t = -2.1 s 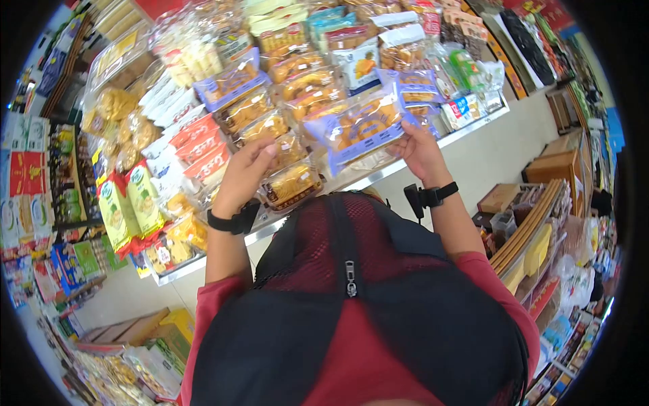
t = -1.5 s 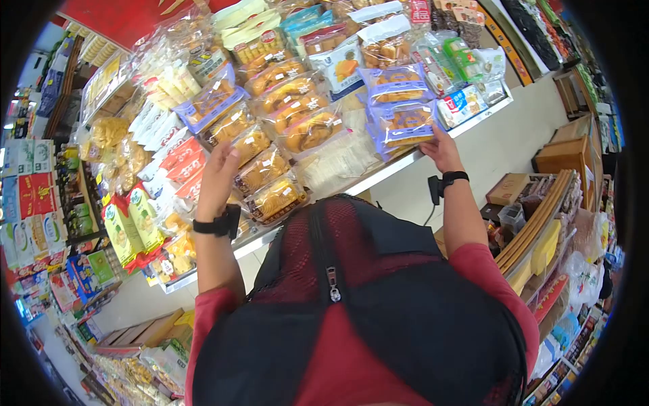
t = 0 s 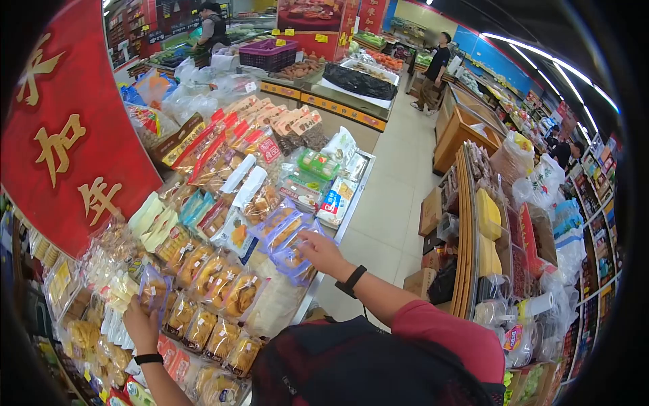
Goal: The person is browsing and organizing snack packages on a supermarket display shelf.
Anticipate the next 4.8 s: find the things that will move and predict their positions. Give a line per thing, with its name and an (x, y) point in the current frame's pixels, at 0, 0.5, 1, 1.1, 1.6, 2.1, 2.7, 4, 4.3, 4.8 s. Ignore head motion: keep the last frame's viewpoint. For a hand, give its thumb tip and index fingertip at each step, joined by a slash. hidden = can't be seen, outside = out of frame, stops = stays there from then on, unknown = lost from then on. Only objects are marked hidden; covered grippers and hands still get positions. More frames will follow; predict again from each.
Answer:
purple pastry pack: (153, 291) (228, 318) (243, 330) (243, 326) (240, 328) (228, 307) (188, 308) (163, 291) (161, 292) (154, 292)
purple pastry pack: (300, 254) (300, 254) (300, 254) (300, 254) (300, 254) (300, 254) (300, 254) (297, 251) (298, 254) (276, 270)
left hand: (153, 316)/(136, 297) (225, 345)/(200, 319) (235, 340)/(220, 321) (234, 340)/(224, 325) (227, 342)/(222, 333) (214, 338)/(203, 322) (178, 333)/(171, 322) (155, 309)/(135, 300) (162, 316)/(150, 301) (232, 304)/(204, 283)
right hand: (300, 248)/(299, 236) (254, 310)/(233, 285) (254, 320)/(237, 300) (253, 321)/(237, 302) (250, 323)/(235, 307) (249, 291)/(239, 283) (271, 268)/(266, 256) (309, 241)/(316, 225) (310, 242)/(314, 228) (289, 254)/(292, 229)

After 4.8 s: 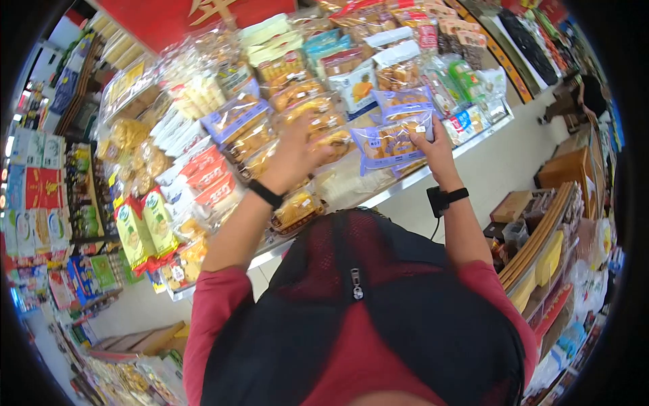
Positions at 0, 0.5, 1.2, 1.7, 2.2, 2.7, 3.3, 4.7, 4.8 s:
purple pastry pack: (392, 143) (326, 153) (248, 125) (250, 127) (249, 127) stops
purple pastry pack: (404, 99) (404, 99) (404, 99) (405, 101) (413, 99) (334, 142) (262, 145) (268, 144) (258, 150)
purple pastry pack: (408, 114) (408, 114) (408, 114) (408, 114) (408, 114) (408, 114) (402, 122) (406, 111) (392, 114)
left hand: (326, 149)/(308, 112) (311, 170)/(305, 136) (237, 136)/(234, 116) (245, 134)/(237, 110) (292, 158)/(282, 133) (324, 174)/(309, 130) (254, 159)/(256, 130) (284, 157)/(268, 127) (304, 158)/(286, 126)
right hand: (413, 136)/(426, 116) (355, 155)/(373, 116) (413, 149)/(425, 136) (434, 108)/(440, 113) (435, 105)/(436, 104) (364, 140)/(360, 129) (422, 126)/(427, 120) (437, 114)/(435, 106) (431, 115)/(428, 106)

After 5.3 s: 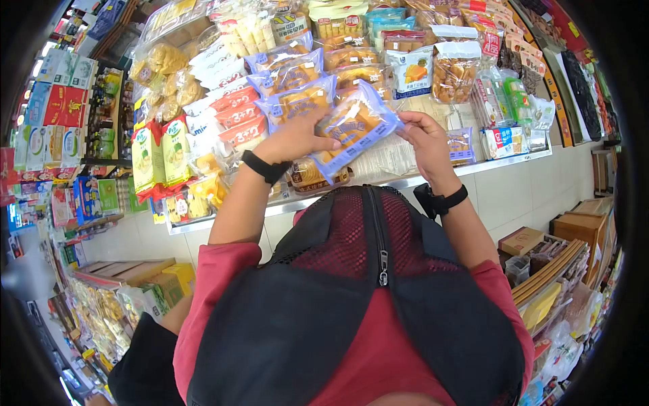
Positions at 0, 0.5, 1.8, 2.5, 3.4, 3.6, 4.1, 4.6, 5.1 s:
purple pastry pack: (354, 128) (317, 125) (321, 128) (302, 133) (313, 130) stops
purple pastry pack: (458, 145) (447, 146) (443, 145) (444, 141) (410, 172) (375, 173) (337, 170) (337, 178) (334, 174)
left hand: (339, 147)/(334, 113) (302, 140)/(302, 106) (307, 134)/(302, 112) (366, 137)/(362, 108) (403, 193)/(389, 167) (368, 192)/(357, 170) (326, 178)/(321, 159) (326, 193)/(328, 164) (329, 187)/(328, 159)
right hand: (407, 126)/(401, 115) (465, 134)/(472, 128) (465, 139)/(466, 140) (471, 135)/(469, 135) (437, 158)/(429, 152) (432, 161)/(419, 142) (411, 172)/(403, 163) (386, 185)/(384, 171) (373, 190)/(375, 174)

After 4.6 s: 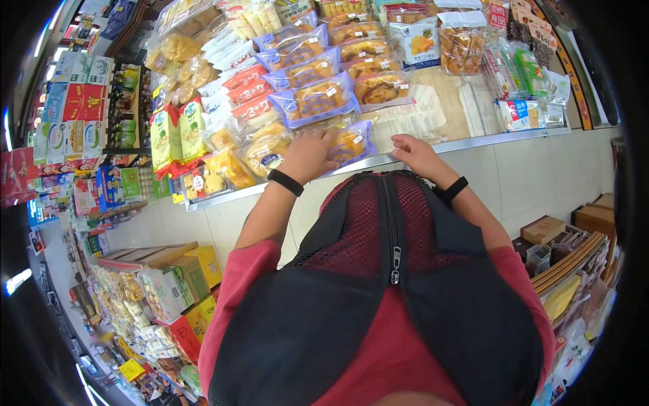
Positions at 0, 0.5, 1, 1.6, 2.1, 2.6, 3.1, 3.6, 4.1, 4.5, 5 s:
left hand: (333, 159)/(334, 131) (336, 153)/(332, 125) (330, 172)/(330, 133) (295, 154)/(278, 109) (104, 326)/(81, 307) unknown
right hand: (395, 152)/(393, 139) (383, 159)/(386, 144) (383, 157)/(385, 144) (390, 151)/(392, 142) (426, 154)/(427, 145) (494, 173)/(494, 165) (514, 187)/(512, 180) (513, 170)/(510, 163) (513, 137)/(510, 130) (502, 115)/(499, 109) (514, 105)/(507, 99)

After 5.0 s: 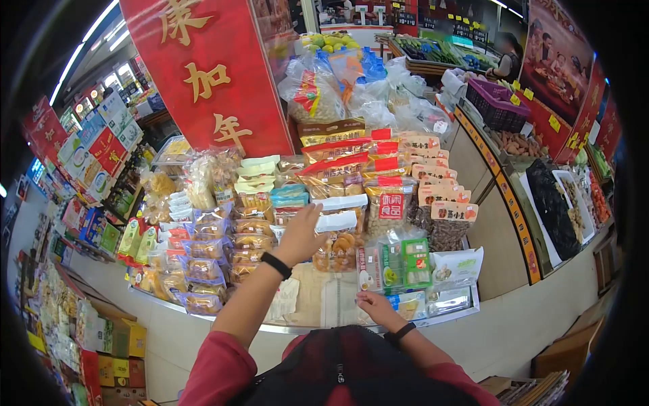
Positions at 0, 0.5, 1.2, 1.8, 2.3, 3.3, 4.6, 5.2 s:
clear bag of dough twists with white top: (336, 244) (336, 244) (337, 247) (339, 255) (338, 268) (355, 293) (408, 258) (413, 259)
clear bag of dough twists with white top: (340, 209) (340, 209) (340, 209) (340, 209) (340, 209) (340, 209) (343, 222) (344, 226)
left hand: (323, 230)/(318, 205) (336, 252)/(332, 225) (332, 250)/(323, 217) (324, 256)/(324, 248) (325, 270)/(325, 259) (334, 283)/(341, 272) (336, 237)/(330, 212) (327, 221)/(323, 217)
right hand: (359, 303)/(358, 297) (380, 301)/(376, 293) (381, 301)/(377, 293) (375, 300)/(371, 293) (371, 300)/(368, 295) (356, 312)/(357, 283) (423, 273)/(424, 254) (431, 270)/(430, 255)

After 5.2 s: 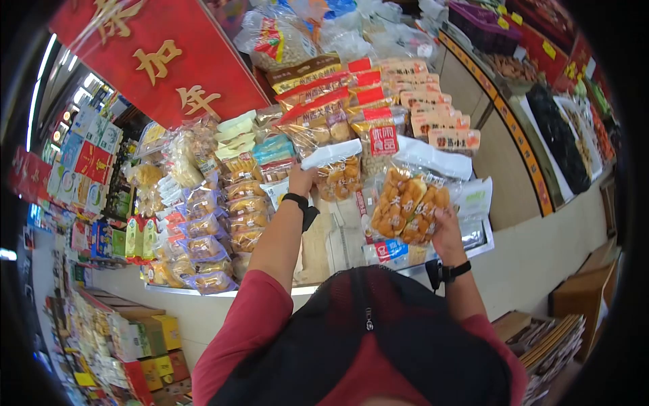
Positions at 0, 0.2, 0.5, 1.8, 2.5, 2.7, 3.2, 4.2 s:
clear bag of dough twists with white top: (415, 198) (421, 195) (426, 195) (387, 239) (397, 238) (391, 239) (400, 238) (417, 226)
clear bag of dough twists with white top: (336, 170) (336, 171) (337, 161) (376, 220) (371, 220) (377, 220) (344, 217) (306, 194)
left hand: (316, 168)/(311, 164) (315, 167)/(314, 165) (310, 160)/(311, 155) (366, 256)/(354, 215) (355, 244)/(346, 216) (345, 228)/(344, 216) (344, 230)/(343, 213) (291, 205)/(295, 200)
right hand: (436, 211)/(433, 193) (442, 210)/(438, 193) (449, 208)/(442, 191) (413, 211)/(394, 207) (423, 215)/(399, 214) (420, 212)/(394, 214) (428, 211)/(400, 214) (448, 211)/(423, 206)

